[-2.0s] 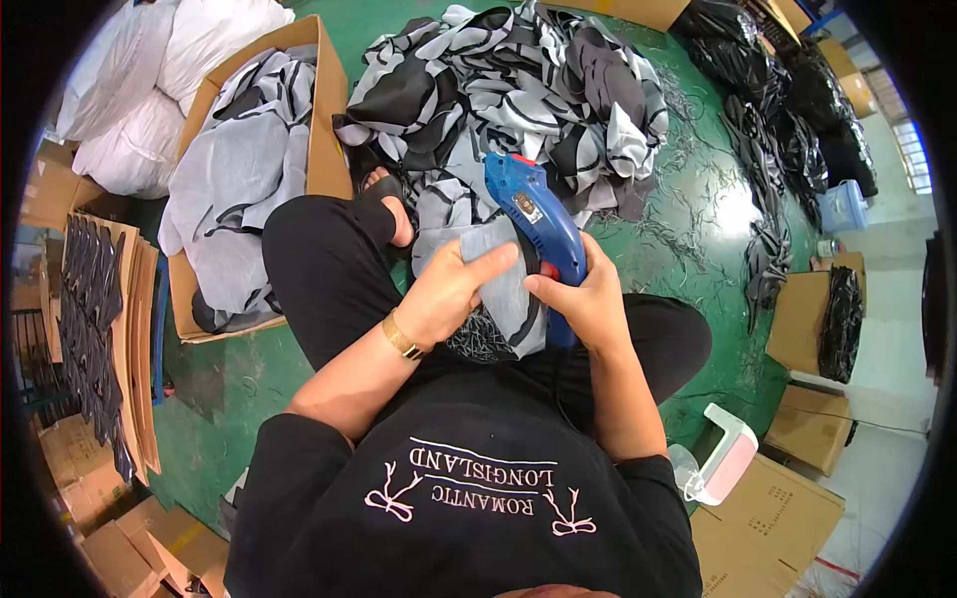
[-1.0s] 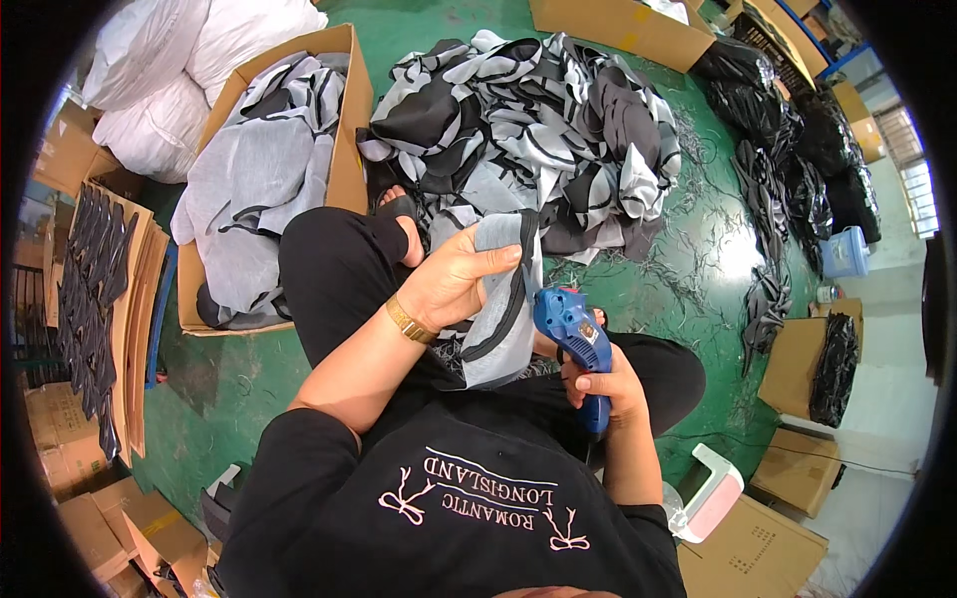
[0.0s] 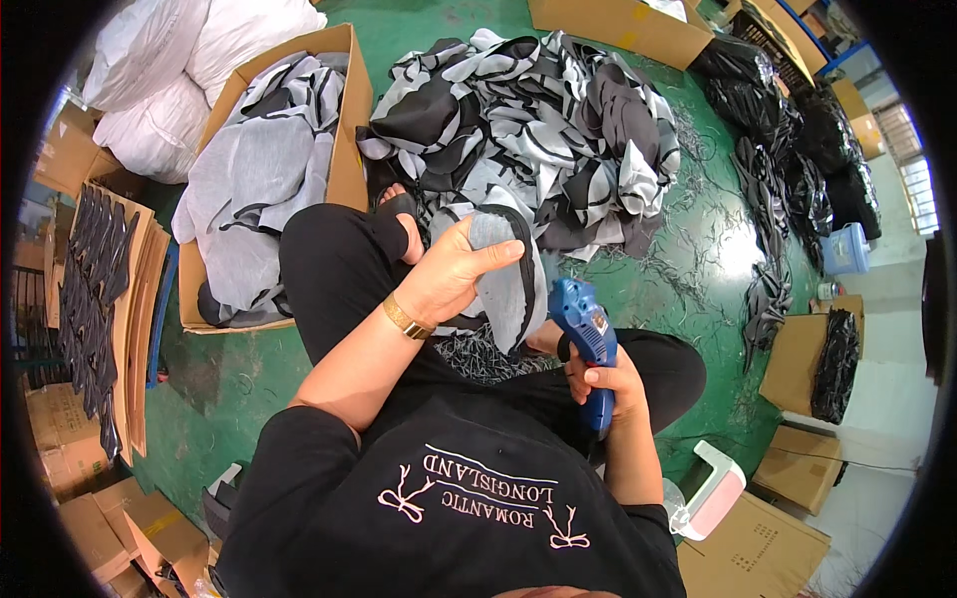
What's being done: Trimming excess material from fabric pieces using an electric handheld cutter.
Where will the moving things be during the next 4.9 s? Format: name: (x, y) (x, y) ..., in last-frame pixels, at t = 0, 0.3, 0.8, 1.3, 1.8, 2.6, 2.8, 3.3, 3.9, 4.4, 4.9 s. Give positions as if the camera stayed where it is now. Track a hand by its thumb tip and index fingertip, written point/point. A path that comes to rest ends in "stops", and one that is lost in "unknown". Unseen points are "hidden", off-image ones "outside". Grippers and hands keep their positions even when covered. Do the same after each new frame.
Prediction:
blue electric handheld cutter: (589, 329) (580, 338) (578, 330) (611, 300) (579, 331) (585, 324) (586, 325) (581, 332) (576, 276) (568, 271) (580, 322)
gray fabric piece with black trim: (505, 284) (497, 297) (508, 303) (504, 283) (501, 279) (494, 276) (493, 273) (487, 288) (504, 303) (510, 287) (483, 249)
left hand: (517, 246)/(523, 227) (520, 257)/(523, 241) (529, 276)/(535, 256) (507, 250)/(517, 246) (504, 248)/(509, 242) (508, 274)/(511, 253) (500, 285)/(508, 263) (481, 306)/(503, 277) (493, 324)/(517, 302) (512, 244)/(521, 244) (511, 251)/(512, 238)
right hand: (593, 376)/(576, 351) (584, 387)/(570, 362) (582, 383)/(563, 361) (603, 345)/(599, 323) (577, 377)/(587, 345) (581, 369)/(588, 334) (583, 370)/(586, 339) (584, 379)/(583, 339) (563, 320)/(569, 289) (560, 330)/(568, 296) (571, 370)/(576, 337)

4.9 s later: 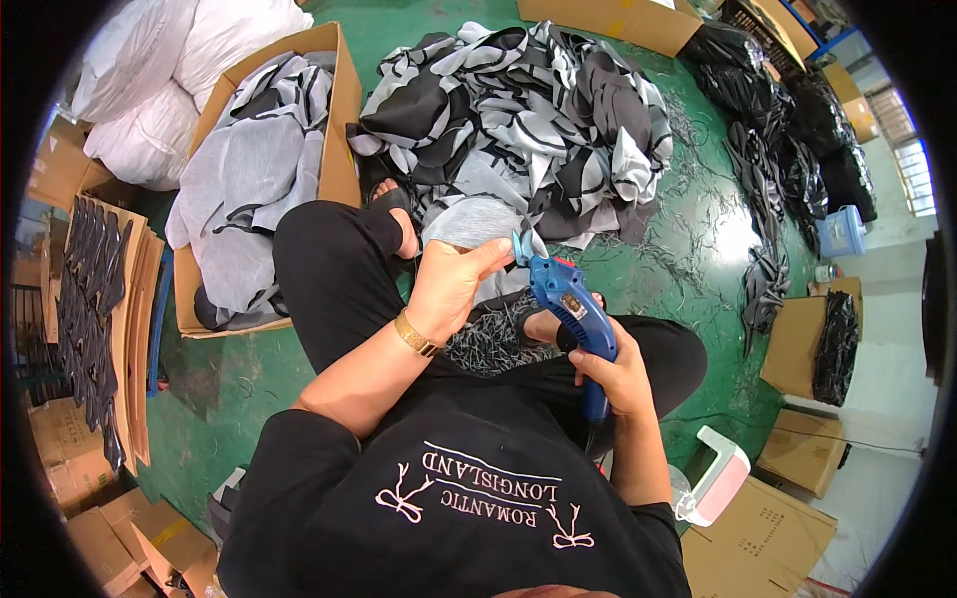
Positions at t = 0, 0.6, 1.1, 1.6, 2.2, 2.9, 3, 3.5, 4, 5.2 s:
blue electric handheld cutter: (579, 309) (587, 309) (589, 304) (543, 239) (575, 339) (571, 324) (580, 312) (554, 258) (590, 318) (593, 281)
gray fabric piece with black trim: (478, 239) (482, 241) (483, 254) (497, 269) (506, 257) (502, 249) (506, 251) (508, 283) (507, 262) (517, 273)
left hand: (507, 240)/(507, 227) (501, 255)/(505, 228) (489, 275)/(509, 258) (523, 287)/(531, 267) (501, 256)/(515, 241) (510, 271)/(528, 249) (513, 271)/(529, 249) (534, 290)/(542, 270) (510, 268)/(526, 253) (516, 271)/(533, 256)
right hand: (572, 358)/(575, 325) (584, 356)/(585, 327) (587, 353)/(585, 325) (532, 297)/(549, 262) (580, 385)/(568, 365) (576, 373)/(559, 353) (583, 364)/(569, 341) (542, 313)/(560, 281) (593, 367)/(580, 346) (583, 329)/(580, 306)

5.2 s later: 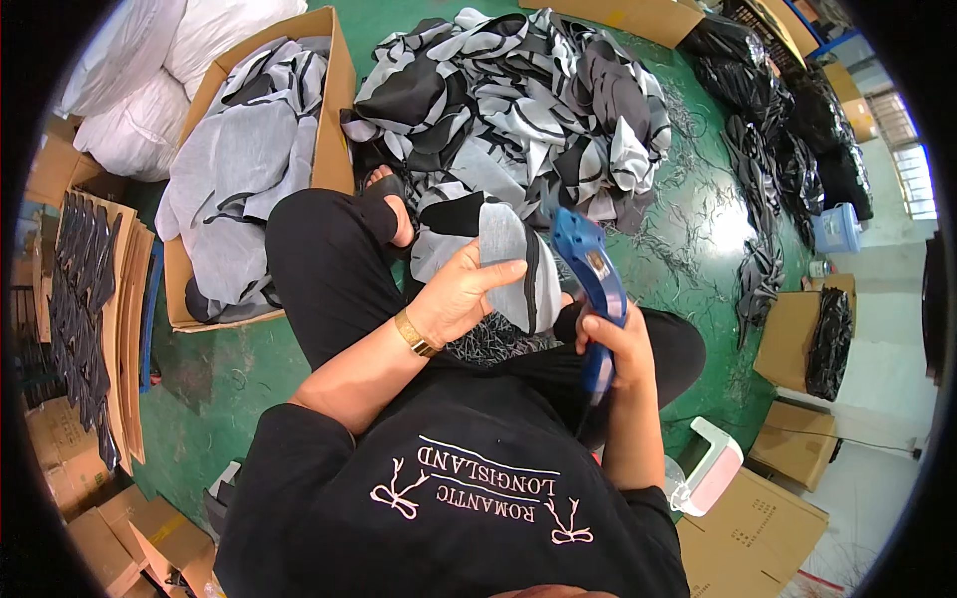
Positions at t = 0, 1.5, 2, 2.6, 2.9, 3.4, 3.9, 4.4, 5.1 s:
blue electric handheld cutter: (595, 272) (577, 318) (577, 320) (578, 303) (627, 258) (646, 221) (642, 229) (629, 221) (626, 248)
gray fabric piece with black trim: (514, 262) (491, 267) (494, 280) (494, 281) (447, 231) (241, 157) stops
gray fabric piece with black trim: (435, 253) (435, 253) (435, 253) (435, 253) (435, 253) (435, 253) (479, 267) (492, 283) (540, 252)
left hand: (518, 261)/(535, 245) (501, 266)/(505, 248) (502, 289)/(510, 270) (486, 312)/(496, 288) (398, 218)/(399, 179) (304, 151)/(293, 134) (453, 260)/(445, 241) (494, 270)/(489, 267) (507, 241)/(509, 224)
right hand: (585, 321)/(581, 297) (580, 362)/(583, 335) (582, 367)/(580, 333) (581, 354)/(572, 328) (620, 301)/(610, 284) (644, 263)/(629, 239) (643, 265)/(631, 249) (630, 257)/(620, 243) (618, 268)/(612, 259)

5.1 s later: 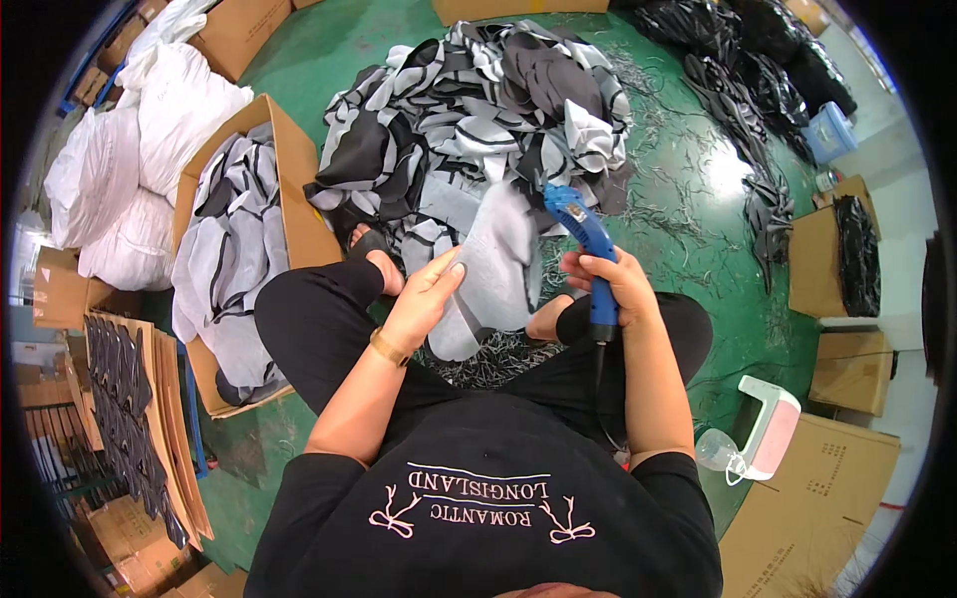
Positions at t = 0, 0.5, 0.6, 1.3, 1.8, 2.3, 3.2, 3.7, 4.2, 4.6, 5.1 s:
blue electric handheld cutter: (588, 233) (526, 225) (541, 227) (540, 230) (521, 253) (562, 230) (500, 266) (534, 252) (531, 313) (536, 312) (541, 313)
gray fabric piece with black trim: (493, 269) (573, 298) (593, 314) (513, 297) (490, 352) (505, 355) (437, 277) (418, 275) (394, 260) (399, 260) (403, 265)
left hand: (462, 268)/(465, 249) (547, 346)/(569, 314) (565, 351)/(591, 320) (508, 274)/(472, 228) (528, 320)/(530, 304) (456, 399)/(480, 388) (433, 274)/(450, 251) (431, 270)/(433, 257) (431, 263)/(434, 257) (438, 271)/(434, 253) (441, 291)/(439, 263)
right hand: (584, 257)/(579, 249) (549, 259)/(538, 256) (588, 235)/(576, 235) (550, 276)/(557, 251) (536, 314)/(542, 269) (579, 281)/(571, 251) (487, 318)/(511, 268) (537, 307)/(545, 275) (543, 363)/(546, 329) stops

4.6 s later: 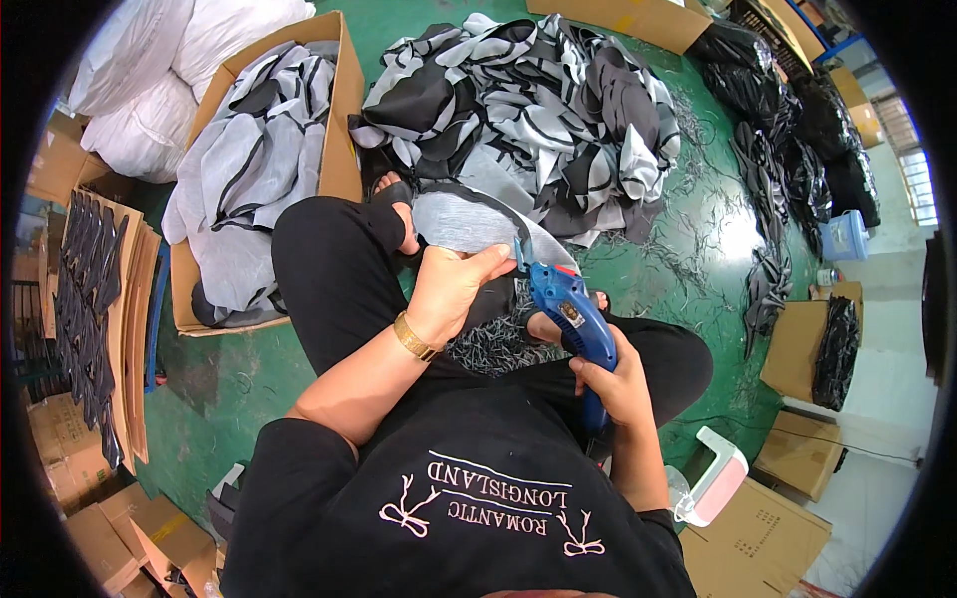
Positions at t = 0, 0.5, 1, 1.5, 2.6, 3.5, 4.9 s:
blue electric handheld cutter: (577, 317) (584, 319) (567, 252) (583, 321) (593, 308) (587, 335) (586, 337)
gray fabric piece with black trim: (476, 224) (479, 231) (514, 266) (476, 233) (504, 279) (507, 295) (511, 302)
left hand: (502, 248)/(500, 229) (502, 269)/(506, 240) (530, 294)/(535, 278) (495, 245)/(497, 225) (515, 285)/(523, 271) (525, 256)/(535, 230) (536, 269)/(543, 240)
right hand: (574, 364)/(581, 332) (580, 364)/(585, 332) (546, 306)/(572, 269) (579, 366)/(587, 332) (586, 361)/(591, 324) (585, 384)/(578, 357) (590, 388)/(573, 364)

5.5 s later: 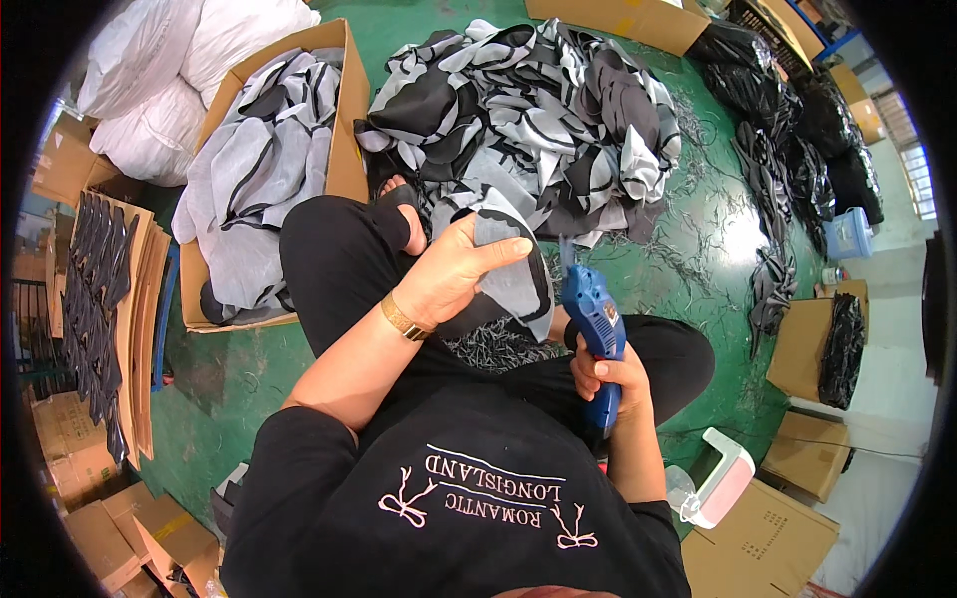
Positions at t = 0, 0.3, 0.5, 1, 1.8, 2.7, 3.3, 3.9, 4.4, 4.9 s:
blue electric handheld cutter: (597, 315) (581, 332) (579, 328) (615, 291) (586, 319) (583, 326) (554, 247) (607, 279) (584, 309) (592, 307)
gray fabric piece with black trim: (511, 272) (505, 283) (504, 287) (507, 279) (503, 274) (493, 277) (525, 309) (490, 227) stops
left hand: (525, 246)/(527, 226) (522, 254)/(524, 226) (526, 266)/(533, 235) (507, 239)/(521, 234) (511, 252)/(514, 236) (491, 299)/(496, 283) (521, 267)/(533, 274) (505, 230)/(505, 210) (514, 242)/(507, 211) (511, 253)/(512, 222)
right hand: (601, 368)/(583, 344) (588, 382)/(573, 360) (587, 378)/(571, 357) (606, 343)/(599, 317) (584, 367)/(594, 338) (586, 375)/(586, 339) (549, 312)/(564, 276) (597, 329)/(604, 301) (584, 357)/(588, 326) (592, 355)/(601, 323)

